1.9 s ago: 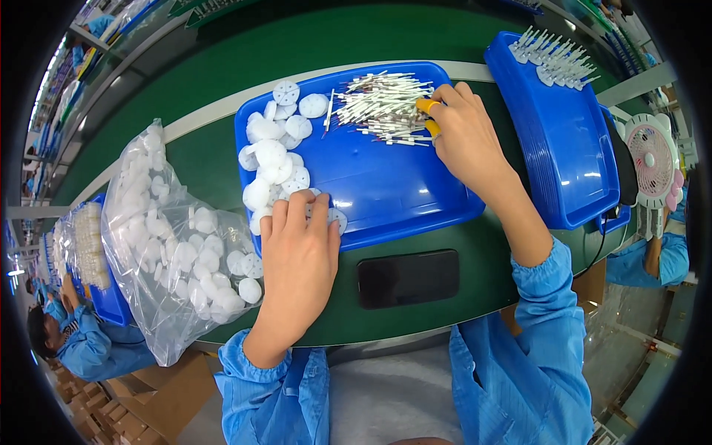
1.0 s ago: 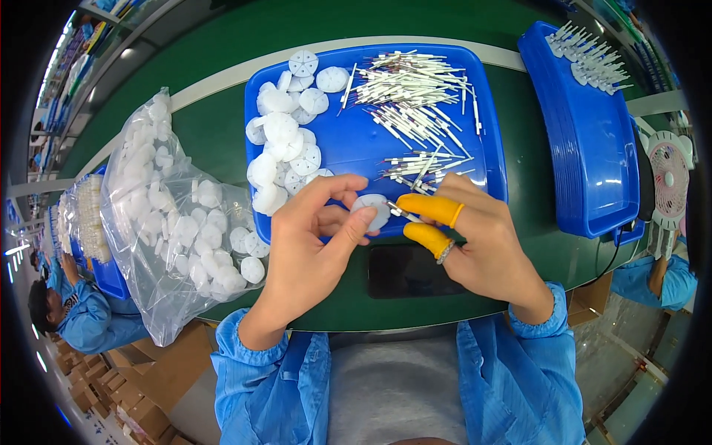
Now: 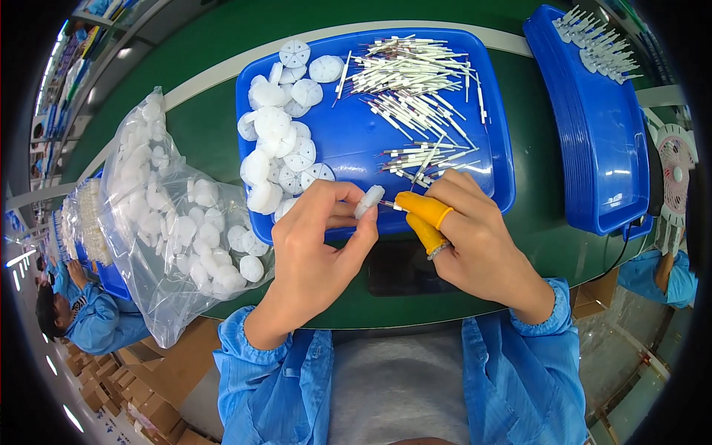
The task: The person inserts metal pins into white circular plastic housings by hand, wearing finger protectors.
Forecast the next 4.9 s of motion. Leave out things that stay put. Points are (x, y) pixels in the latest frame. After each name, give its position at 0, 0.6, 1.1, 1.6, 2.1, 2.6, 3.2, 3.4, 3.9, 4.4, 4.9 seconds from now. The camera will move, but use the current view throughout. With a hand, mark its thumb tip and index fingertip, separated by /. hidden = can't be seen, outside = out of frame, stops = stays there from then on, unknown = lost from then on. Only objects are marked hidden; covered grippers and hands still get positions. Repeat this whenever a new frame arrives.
white round plastic housing: (369, 201) (376, 215) (355, 195) (379, 205) (377, 207) (374, 206) (378, 211) (378, 216) (366, 200) (375, 207) (377, 207)
white-sleeved metal pin: (398, 207) (391, 221) (387, 215) (411, 230) (398, 201) (397, 210) (397, 207) (396, 210) (396, 220) (403, 243) (397, 241)
white-sleeved metal pin: hidden hidden (444, 169) (420, 213) (404, 210) (401, 221) (391, 219) (392, 222) (397, 225) (411, 239) (405, 235)
white-sleeved metal pin: hidden hidden hidden hidden hidden hidden hidden hidden (447, 162) (390, 211) (393, 215)
left hand: (367, 212)/(359, 197) (372, 228)/(369, 213) (352, 206)/(347, 190) (378, 214)/(375, 197) (377, 218)/(369, 205) (369, 215)/(361, 206) (371, 224)/(369, 210) (374, 230)/(372, 214) (359, 209)/(357, 197) (375, 215)/(373, 200) (374, 220)/(369, 208)
right hand: (435, 234)/(404, 203) (416, 242)/(403, 223) (476, 188)/(463, 169) (457, 230)/(433, 207) (437, 238)/(415, 209) (437, 240)/(417, 214) (420, 250)/(407, 226) (418, 243)/(401, 220) (472, 183)/(464, 164) (435, 245)/(407, 220) (425, 242)/(406, 217)

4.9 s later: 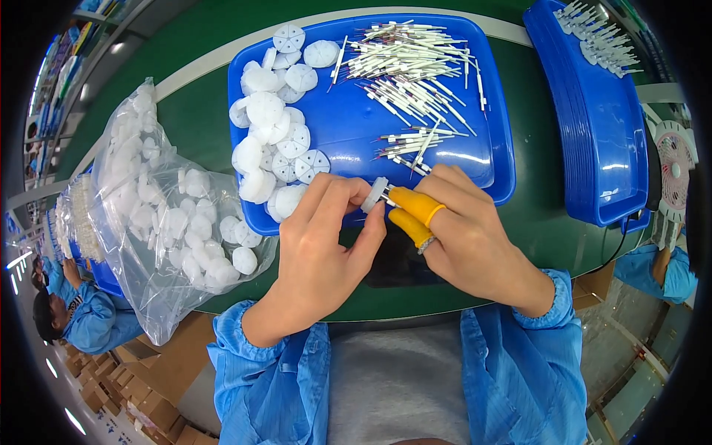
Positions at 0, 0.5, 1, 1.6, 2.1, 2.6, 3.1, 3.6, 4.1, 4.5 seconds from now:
white round plastic housing: (375, 195) (378, 202) (359, 185) (367, 191) (372, 198) (359, 185) (363, 184) (366, 189) (368, 190) (372, 192)
white-sleeved metal pin: (404, 223) (398, 219) (393, 215) (400, 209) hidden hidden hidden hidden hidden hidden
white-sleeved metal pin: hidden hidden (421, 157) (400, 196) (388, 204) (394, 204) (402, 206) hidden hidden hidden
white-sleeved metal pin: hidden hidden hidden hidden hidden hidden (420, 183) (383, 193) (396, 198) (387, 202)
left hand: (372, 207)/(367, 195) (374, 218)/(374, 198) (360, 195)/(356, 180) (370, 202)/(363, 187) (372, 211)/(365, 196) (358, 201)/(352, 184) (361, 194)/(353, 183) (361, 198)/(361, 186) (364, 201)/(362, 189) (367, 207)/(359, 196)
right hand: (424, 231)/(405, 204) (416, 230)/(402, 209) (447, 175)/(437, 156) (438, 220)/(411, 193) (418, 238)/(412, 219) (436, 207)/(425, 189) (451, 204)/(439, 182) (429, 231)/(404, 203) (438, 222)/(410, 194) (418, 232)/(409, 213)

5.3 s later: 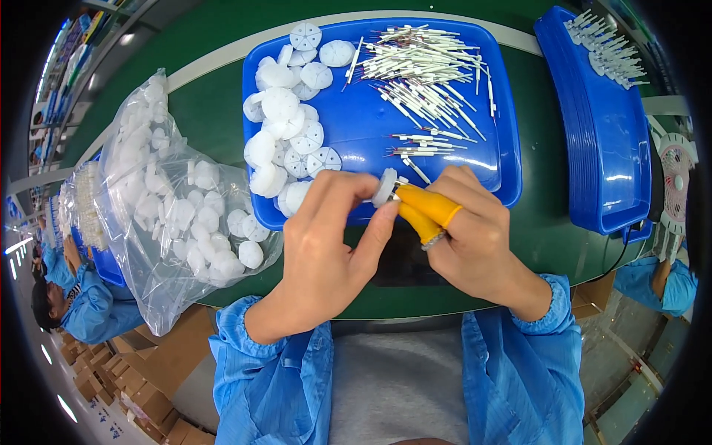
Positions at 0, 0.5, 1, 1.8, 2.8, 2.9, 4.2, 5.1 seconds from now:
white round plastic housing: (385, 187) (380, 200) (382, 201) (390, 207) (400, 213) (399, 215) (395, 209) (392, 220)
left hand: (385, 213)/(373, 186) (389, 222)/(376, 170) (388, 226)/(378, 171) (392, 229)/(391, 175) (395, 239)/(404, 183) (397, 239)/(404, 181) (392, 237)/(396, 175) (394, 241)/(383, 183)
right hand: (424, 231)/(410, 207) (429, 232)/(403, 209) (437, 257)/(408, 229) (445, 246)/(419, 211) (437, 261)/(411, 239) (446, 245)/(410, 222) (446, 251)/(403, 224) (442, 249)/(438, 224)

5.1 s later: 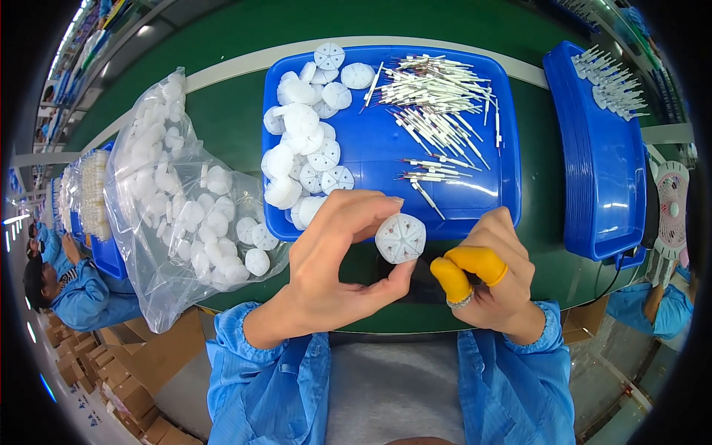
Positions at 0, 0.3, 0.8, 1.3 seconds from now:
left hand: (400, 258)/(396, 203) (400, 259)/(417, 208) stops
right hand: (443, 268)/(442, 244) (436, 276)/(421, 251) (441, 269)/(426, 245) (441, 277)/(419, 255)

